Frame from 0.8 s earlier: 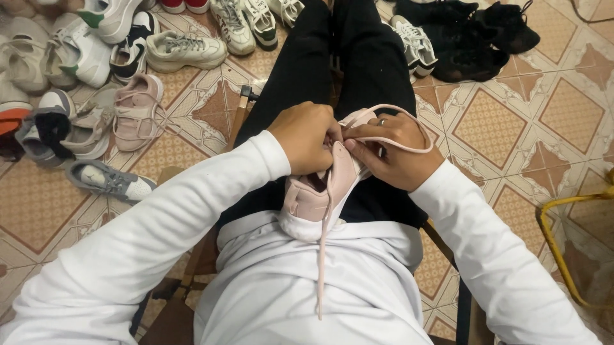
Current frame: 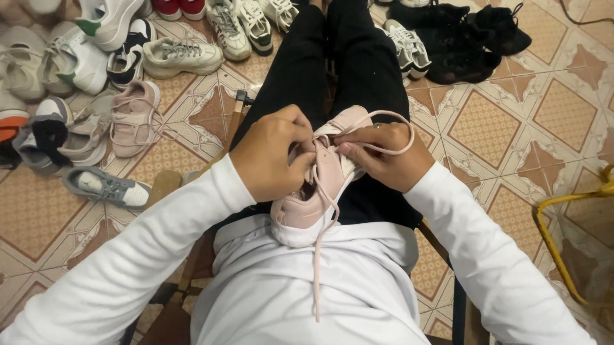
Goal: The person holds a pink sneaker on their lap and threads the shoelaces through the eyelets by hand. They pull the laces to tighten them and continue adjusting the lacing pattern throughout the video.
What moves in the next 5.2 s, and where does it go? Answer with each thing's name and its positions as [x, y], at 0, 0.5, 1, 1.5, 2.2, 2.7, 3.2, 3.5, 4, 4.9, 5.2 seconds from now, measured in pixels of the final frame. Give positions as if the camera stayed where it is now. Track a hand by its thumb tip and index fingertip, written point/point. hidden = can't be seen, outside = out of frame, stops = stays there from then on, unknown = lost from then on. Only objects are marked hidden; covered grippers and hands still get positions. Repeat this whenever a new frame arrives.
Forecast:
pink sneaker: [320, 180] [318, 181] [317, 182] [319, 181] [318, 180] [320, 180] [325, 184] [325, 184] [320, 185] [313, 187] [303, 191]
pink shoelace: [326, 144] [320, 152] [320, 154] [321, 152] [320, 151] [324, 150] [339, 148] [348, 145] [343, 139] [328, 145] [313, 156]
left hand: [307, 156]/[308, 159] [278, 166]/[276, 173] [261, 162]/[261, 166] [260, 161]/[261, 165] [260, 165]/[262, 170] [266, 163]/[269, 167] [318, 157]/[318, 151] [327, 157]/[327, 153] [324, 155]/[330, 151] [302, 159]/[304, 160] [286, 166]/[289, 166]
right hand: [342, 146]/[337, 143] [340, 153]/[337, 145] [345, 159]/[339, 147] [356, 153]/[355, 144] [382, 125]/[383, 130] [392, 103]/[370, 103] [369, 114]/[362, 93] [381, 121]/[378, 88] [348, 142]/[377, 90] [321, 147]/[371, 84] [312, 155]/[357, 93]

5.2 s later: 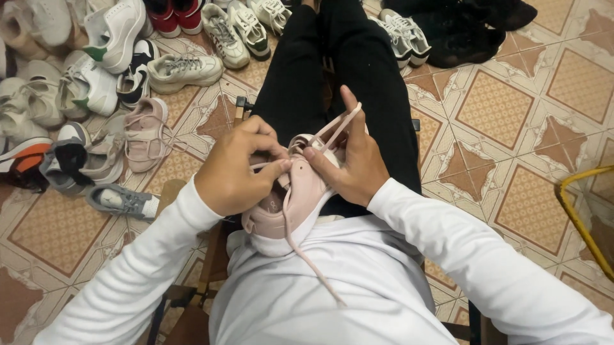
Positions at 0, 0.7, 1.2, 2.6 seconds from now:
pink sneaker: [300, 189] [291, 196] stops
pink shoelace: [307, 153] [281, 177] [274, 183] [261, 187]
left hand: [282, 166]/[285, 166] [230, 193]/[236, 195] [175, 218]/[183, 216] [76, 182]/[79, 185]
right hand: [306, 153]/[345, 87] [304, 175]/[318, 115] [308, 181]/[303, 140] [317, 198]/[335, 166]

